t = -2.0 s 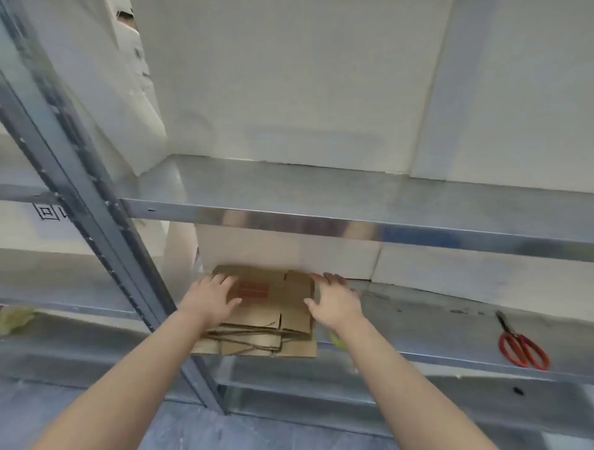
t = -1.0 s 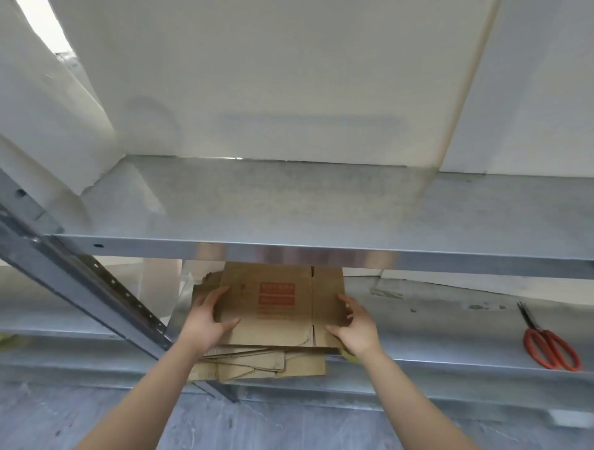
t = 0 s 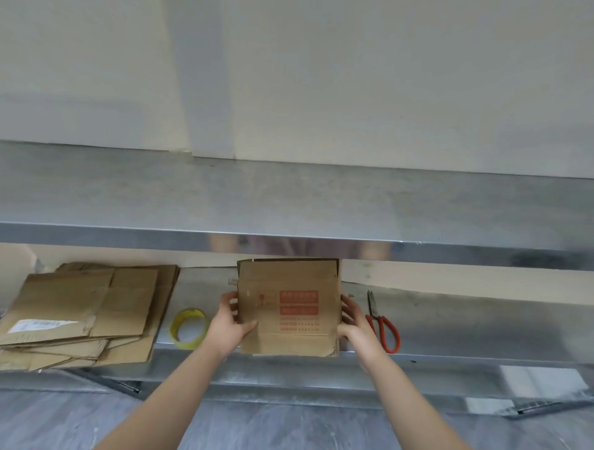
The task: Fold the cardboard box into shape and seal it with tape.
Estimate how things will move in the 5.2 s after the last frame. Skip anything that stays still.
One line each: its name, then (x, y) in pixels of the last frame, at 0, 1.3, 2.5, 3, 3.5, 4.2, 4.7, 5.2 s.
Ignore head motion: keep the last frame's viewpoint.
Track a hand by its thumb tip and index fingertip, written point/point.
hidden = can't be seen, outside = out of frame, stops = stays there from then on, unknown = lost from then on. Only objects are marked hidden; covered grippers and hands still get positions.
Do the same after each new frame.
small cardboard box with red print: (289, 307) (290, 324) (307, 323) (307, 323) (302, 326) (297, 327) (295, 315) (293, 311)
left hand: (257, 322)/(240, 296) (242, 316)/(239, 286) (270, 328)/(266, 302) (277, 316)/(269, 285) (270, 324)/(263, 300) (267, 323)/(262, 298) (264, 306)/(262, 284) (266, 293)/(261, 262)
right hand: (333, 332)/(338, 297) (328, 319)/(353, 286) (340, 322)/(345, 304) (344, 310)/(354, 282) (340, 317)/(345, 299) (333, 312)/(337, 293) (329, 304)/(331, 287) (323, 293)/(325, 268)

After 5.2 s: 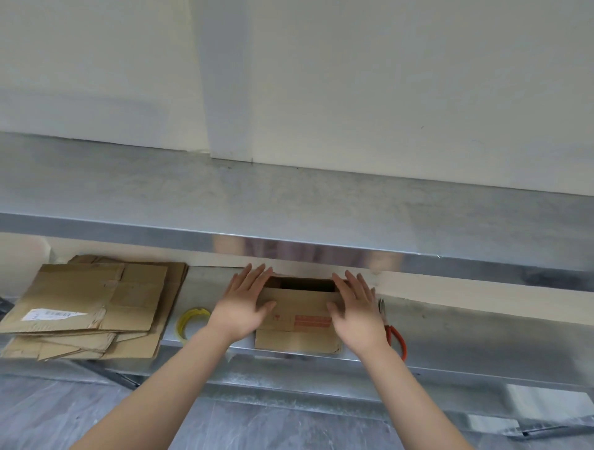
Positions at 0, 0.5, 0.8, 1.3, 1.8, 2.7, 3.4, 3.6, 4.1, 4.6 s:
yellowish roll of clear tape: (194, 324) (194, 324) (194, 324) (193, 328) (182, 317) (243, 303) (279, 301) (273, 287) (261, 278) (275, 281)
left hand: (274, 297)/(270, 265) (199, 343)/(195, 310) (193, 355)/(197, 330) (180, 358)/(182, 347) (180, 339)/(178, 332) (247, 318)/(246, 303) (288, 317)/(293, 283) (282, 296)/(285, 270) (272, 290)/(267, 273) (286, 289)/(287, 272)
right hand: (331, 300)/(334, 274) (229, 348)/(227, 322) (221, 353)/(229, 336) (232, 344)/(230, 344) (219, 336)/(217, 337) (302, 316)/(297, 315) (346, 300)/(352, 304) (343, 295)/(349, 299) (342, 291)/(348, 296) (351, 296)/(353, 304)

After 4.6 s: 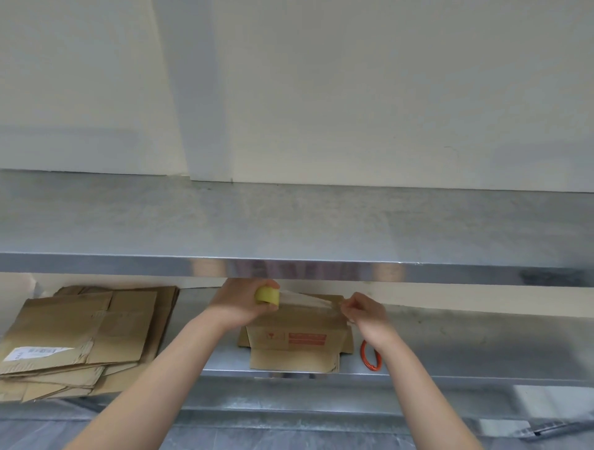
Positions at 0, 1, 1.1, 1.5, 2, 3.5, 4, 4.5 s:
yellowish roll of clear tape: (266, 297) (279, 299) (279, 300) (281, 299) (270, 305) (226, 316) (229, 325) (218, 328)
left hand: (278, 304)/(278, 287) (287, 302)/(284, 293) (288, 302)/(282, 297) (290, 302)/(291, 285) (283, 313)/(278, 292) (238, 318)/(233, 305) (241, 322)/(237, 313) (231, 330)/(224, 315)
right hand: (344, 307)/(347, 315) (345, 322)/(346, 318) (345, 326)/(350, 317) (326, 323)/(343, 308) (325, 322)/(341, 300) (322, 321)/(334, 298) stops

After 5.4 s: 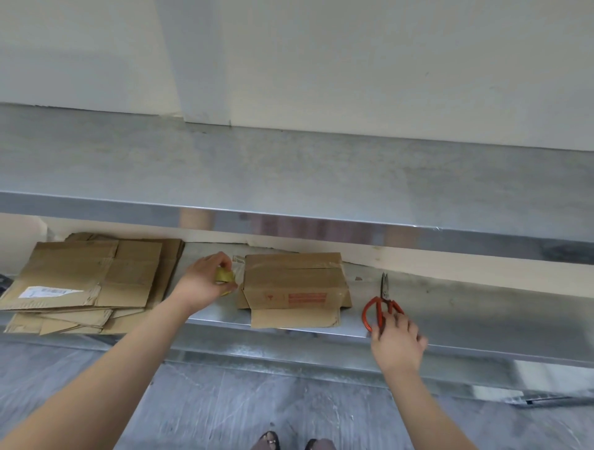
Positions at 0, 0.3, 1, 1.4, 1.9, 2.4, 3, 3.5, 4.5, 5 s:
small cardboard box with red print: (295, 289) (295, 289) (289, 288) (280, 288) (280, 288) (280, 288) (280, 288) (280, 288) (275, 290) (273, 283)
yellowish roll of clear tape: (224, 276) (222, 278) (220, 279) (213, 280) (210, 277) (211, 274) (208, 276) (210, 283) (184, 277) (183, 272)
red-handled scissors: (383, 305) (380, 305) (270, 336) (222, 336) (231, 327) (235, 331) (364, 333) (362, 305) (371, 311) (371, 311)
left hand: (235, 286)/(227, 272) (235, 285)/(226, 270) (233, 285)/(222, 268) (217, 284)/(216, 269) (218, 282)/(216, 268) (216, 281)/(213, 267) (217, 282)/(211, 269) (220, 287)/(212, 274) (195, 283)/(191, 273) (193, 280)/(187, 266)
right hand: (377, 324)/(388, 314) (390, 315)/(390, 313) (253, 357)/(267, 339) (201, 332)/(214, 341) (222, 330)/(217, 336) (216, 334)/(230, 337) (347, 337)/(369, 333) (345, 320)/(363, 301) (267, 304)/(274, 279) (249, 291)/(258, 275)

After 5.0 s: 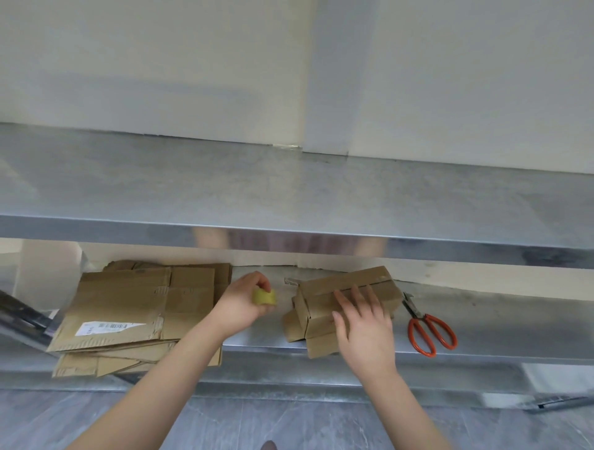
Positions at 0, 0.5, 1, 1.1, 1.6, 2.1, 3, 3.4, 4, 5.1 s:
small cardboard box with red print: (345, 304) (348, 306) (348, 306) (348, 306) (348, 306) (348, 306) (346, 307) (343, 321) (341, 318) (352, 312)
yellowish roll of clear tape: (264, 298) (246, 323) (232, 320) (227, 312) (235, 318) stops
left hand: (274, 306)/(267, 291) (255, 331)/(255, 317) (240, 348)/(237, 329) (240, 339)/(227, 331) (243, 343)/(242, 315) (244, 342)/(243, 307) (322, 322)/(304, 302) (312, 309)/(296, 292) (312, 309)/(307, 288) (346, 348)/(340, 311)
right hand: (335, 313)/(338, 297) (257, 327)/(257, 326) (258, 337)/(260, 342) (254, 341)/(257, 346) (266, 334)/(264, 337) (263, 336)/(273, 309) (383, 306)/(383, 283) (383, 322)/(383, 299) (366, 316)/(362, 294) (366, 351)/(366, 311)

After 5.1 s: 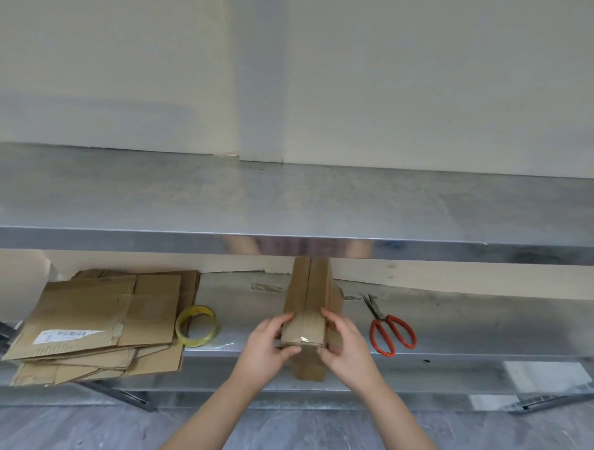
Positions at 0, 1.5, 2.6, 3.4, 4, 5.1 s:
yellowish roll of clear tape: (197, 326) (197, 326) (187, 352) (278, 369) (256, 360) (264, 350)
left hand: (299, 348)/(294, 312) (201, 356)/(197, 321) (190, 351)/(198, 339) (294, 374)/(290, 350) (275, 371)/(272, 350) (276, 348)/(293, 318)
right hand: (317, 350)/(318, 312) (229, 360)/(232, 330) (226, 347)/(227, 348) (348, 356)/(351, 362) (347, 358)/(348, 364) (330, 345)/(327, 346)

